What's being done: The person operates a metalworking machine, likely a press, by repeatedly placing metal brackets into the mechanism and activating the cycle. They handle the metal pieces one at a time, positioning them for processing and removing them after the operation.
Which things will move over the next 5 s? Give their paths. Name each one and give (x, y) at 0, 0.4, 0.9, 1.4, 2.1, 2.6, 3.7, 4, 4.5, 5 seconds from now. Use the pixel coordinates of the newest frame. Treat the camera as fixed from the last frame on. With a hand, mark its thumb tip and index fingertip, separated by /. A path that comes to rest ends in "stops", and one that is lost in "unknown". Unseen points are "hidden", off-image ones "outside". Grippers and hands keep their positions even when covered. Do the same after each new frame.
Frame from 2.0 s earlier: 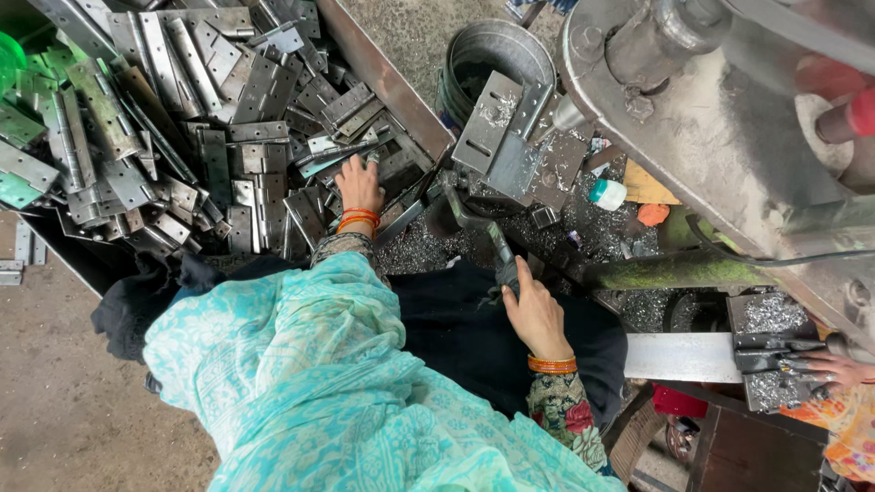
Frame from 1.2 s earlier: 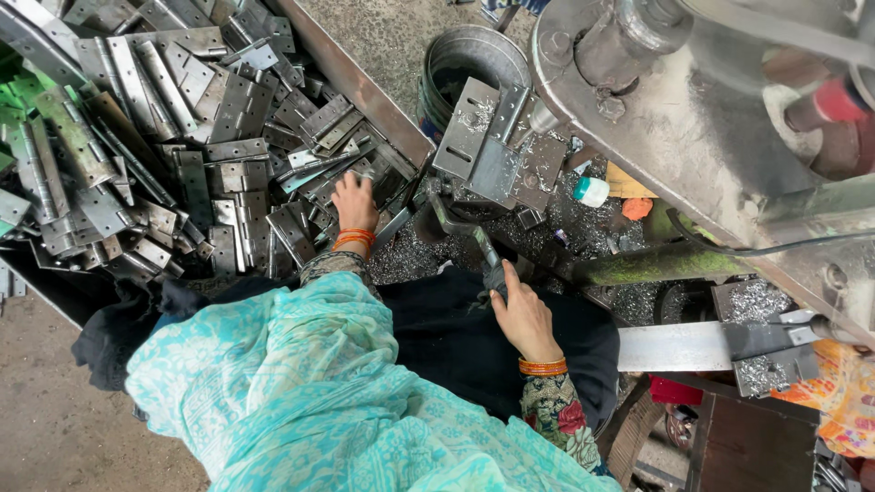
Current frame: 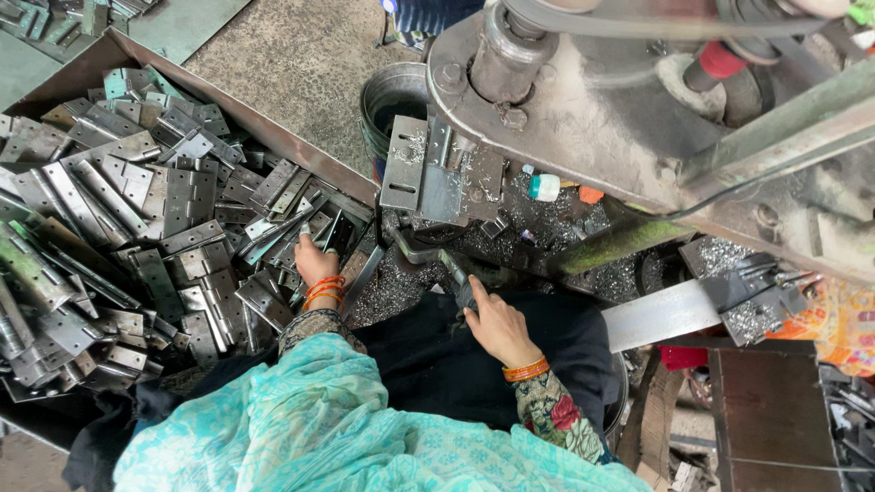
steel butt hinge: (330, 235) (366, 200) (445, 192) (441, 174) (446, 181) (448, 166) (452, 138) (439, 165) (437, 200) (446, 205)
bent metal machine lever with wrapped grip: (453, 269) (452, 268) (454, 270) (457, 267) (456, 285) (458, 289) (452, 281) (451, 274) stops
left hand: (326, 250)/(311, 237) (370, 203)/(355, 180) (440, 250)/(454, 226) (429, 228)/(432, 222) (431, 223)/(429, 214) (434, 204)/(433, 196) (436, 164)/(436, 158) (434, 194)/(429, 183) (419, 236)/(418, 225) (405, 214)/(407, 205)
right hand: (467, 311)/(477, 272) (465, 311)/(475, 272) (465, 310)/(474, 271) (467, 305)/(480, 267) (470, 337)/(479, 295) (464, 338)/(476, 296) (458, 334)/(471, 291) (464, 320)/(470, 277) (463, 316)/(470, 274) (479, 232)/(487, 218)

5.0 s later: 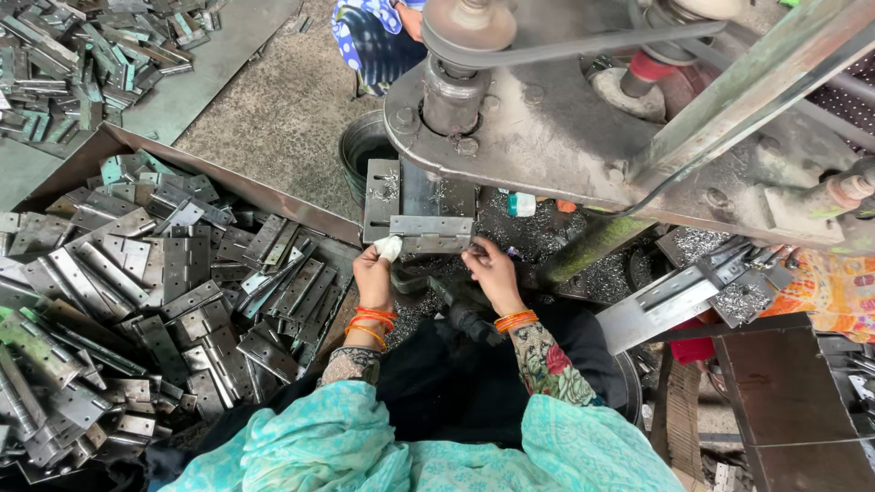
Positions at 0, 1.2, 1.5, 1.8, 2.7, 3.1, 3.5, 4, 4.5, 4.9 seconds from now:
steel butt hinge: (431, 234) (422, 211) (419, 205) (422, 199) (419, 201) (419, 203) (419, 201) (423, 187) stops
bent metal machine lever with wrapped grip: (446, 295) (444, 300) (444, 304) (446, 310) (449, 293) (449, 306) (448, 321) (446, 313) (451, 311) (449, 296)
left hand: (394, 247)/(394, 239) (412, 250)/(414, 241) (415, 247)/(412, 239) (419, 237)/(417, 229) (421, 242)/(416, 236) (419, 242)/(416, 234) (420, 240)/(416, 233) (424, 226)/(422, 221) stops
right hand: (466, 254)/(472, 240) (454, 342)/(464, 303) (461, 351)/(464, 305) (458, 354)/(463, 311) (463, 331)/(467, 295) (464, 345)/(467, 304) (461, 368)/(463, 320) (462, 360)/(463, 311) (465, 353)/(466, 307) (466, 336)/(463, 295)

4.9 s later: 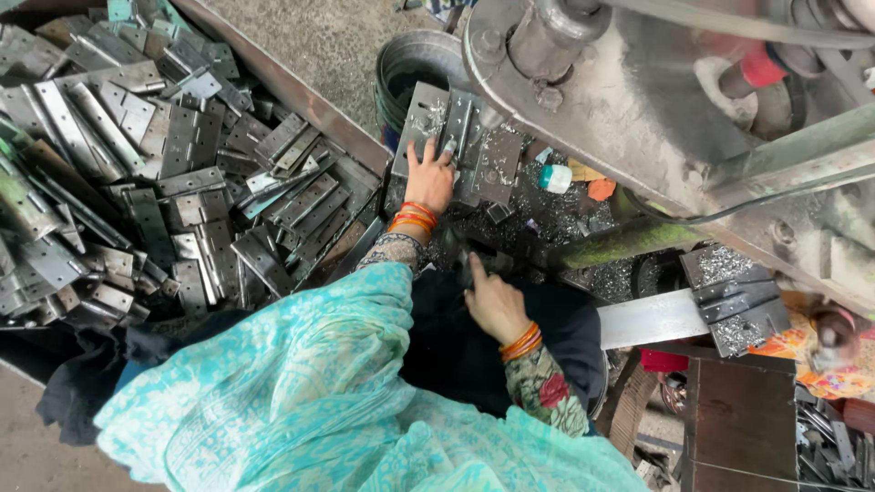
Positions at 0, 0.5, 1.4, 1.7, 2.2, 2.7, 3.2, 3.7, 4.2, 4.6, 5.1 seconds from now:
steel butt hinge: (463, 131) (466, 131) (472, 115) (466, 112) hidden hidden hidden hidden hidden hidden hidden
steel butt hinge: hidden hidden hidden hidden hidden hidden (320, 205) (320, 205) (320, 205) (318, 207) (334, 165)
bent metal machine lever with wrapped grip: (461, 251) (456, 269) (458, 261) (453, 275) (455, 250) (461, 257) (459, 260) (459, 261) (460, 260) (459, 260) (457, 253)
left hand: (453, 174)/(451, 165) (455, 176)/(453, 164) (456, 156)/(452, 147) (458, 157)/(455, 148) (313, 214)/(310, 195) (308, 226)/(297, 206) (312, 230)/(312, 228) (320, 234)/(315, 227) (317, 233)/(304, 213) (320, 223)/(298, 203) (315, 176)/(304, 150)
right hand: (469, 296)/(476, 255) (459, 317)/(470, 271) (464, 310)/(475, 266) (454, 323)/(465, 277) (466, 297)/(474, 257) (467, 302)/(478, 261) (465, 304)/(476, 263) (466, 307)/(478, 266) (466, 306)/(477, 267) (465, 304)/(477, 265) (463, 297)/(475, 256)

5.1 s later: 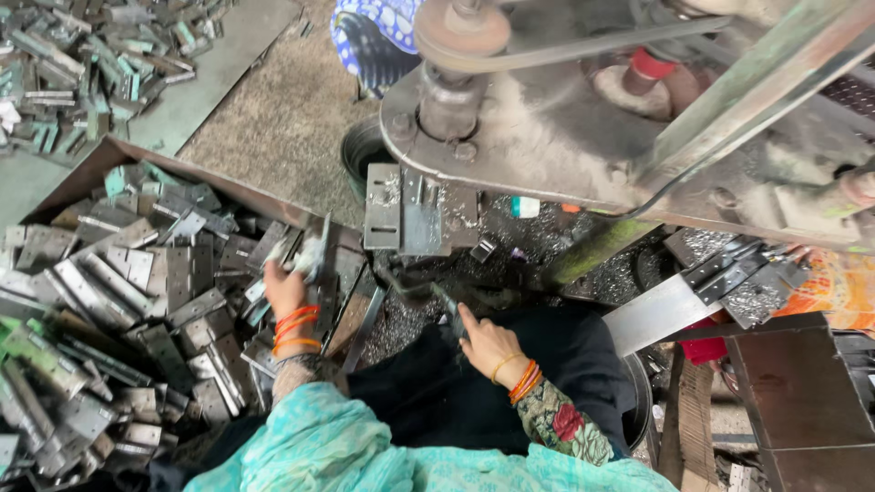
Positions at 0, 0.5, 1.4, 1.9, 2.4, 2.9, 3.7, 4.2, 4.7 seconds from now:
steel butt hinge: (319, 253) (414, 233) (428, 228) (426, 223) (427, 204) (427, 192) (430, 192) (428, 183) (422, 225)
bent metal machine lever with wrapped grip: (446, 301) (444, 298) (450, 299) (452, 320) (452, 323) (454, 321) (453, 317) (452, 318) (446, 300)
left hand: (303, 267)/(288, 248) (404, 253)/(386, 241) (409, 262)/(413, 252) (416, 263)/(415, 252) (423, 239)/(421, 233) (432, 224)/(428, 214) (422, 206)/(423, 198) (422, 206)/(422, 198) (414, 267)/(411, 258)
right hand: (463, 341)/(464, 299) (460, 343)/(462, 301) (465, 337)/(467, 295) (470, 377)/(471, 329) (466, 371)/(468, 323) (467, 371)/(469, 323) (471, 361)/(469, 313) (468, 368)/(466, 322) (464, 343)/(462, 298)

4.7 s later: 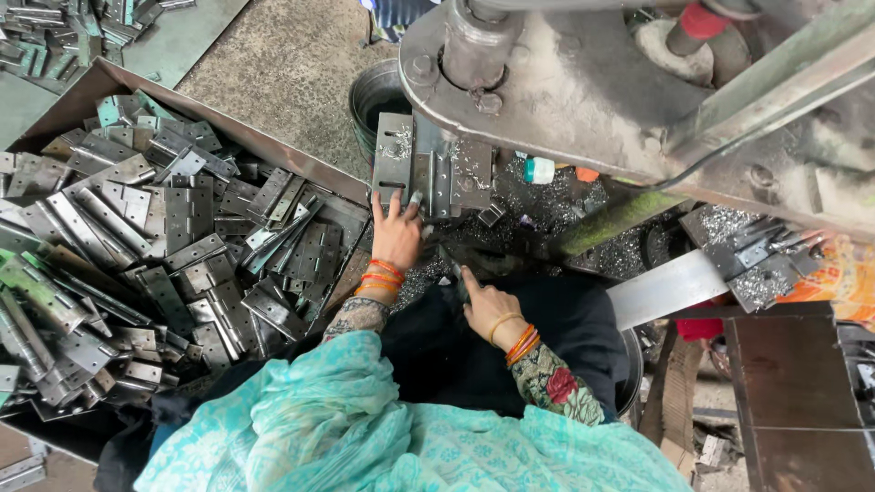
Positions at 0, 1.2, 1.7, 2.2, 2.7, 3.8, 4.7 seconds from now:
steel butt hinge: (432, 186) (438, 202) (436, 183) (432, 169) (433, 165) (432, 154) (437, 145)
bent metal machine lever with wrapped grip: (451, 265) (456, 269) (454, 269) (454, 270) (453, 264) (458, 264) (457, 287)
left hand: (421, 229)/(418, 220) (411, 214)/(396, 190) (430, 221)/(426, 207) (428, 208)/(424, 199) (427, 206)/(426, 196) (433, 197)/(432, 186) (438, 193)/(435, 186)
right hand: (468, 309)/(469, 264) (453, 234)/(452, 221) (457, 313)/(469, 269) (457, 303)/(469, 266) (456, 292)/(469, 254) (460, 295)/(472, 266) (458, 311)/(470, 280)

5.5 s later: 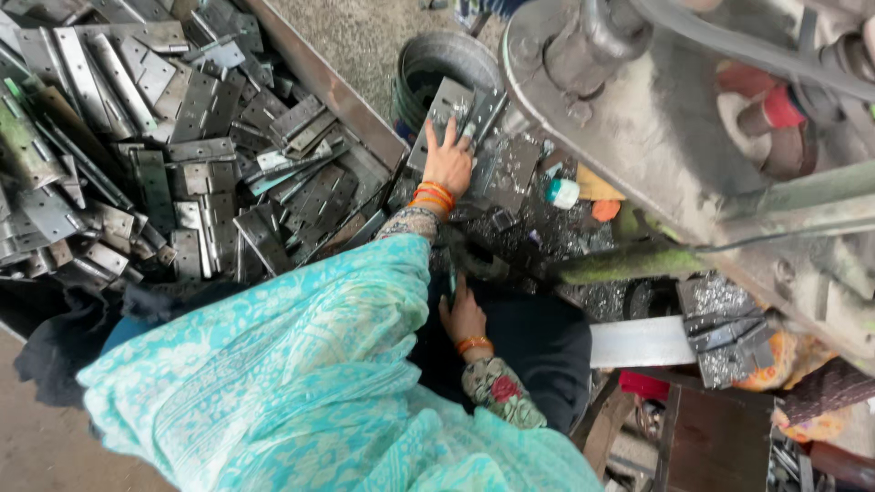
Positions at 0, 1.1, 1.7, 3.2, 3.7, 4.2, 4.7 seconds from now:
steel butt hinge: hidden (332, 176) (469, 178) (473, 143) (473, 136) (477, 121) (485, 113)
bent metal machine lever with wrapped grip: (451, 273) (452, 248) (455, 251) (454, 262) (449, 265) (446, 271) (454, 262)
left hand: (471, 160)/(465, 151) (328, 193)/(306, 178) (457, 219)/(464, 187) (458, 180)/(453, 171) (456, 178)/(457, 168) (464, 164)/(464, 157) (471, 148)/(470, 140)
right hand: (439, 304)/(459, 276) (450, 272)/(468, 247) (448, 275)/(466, 248) (445, 291)/(468, 259) (438, 294)/(459, 268) (435, 289)/(456, 262) (445, 290)/(466, 262)

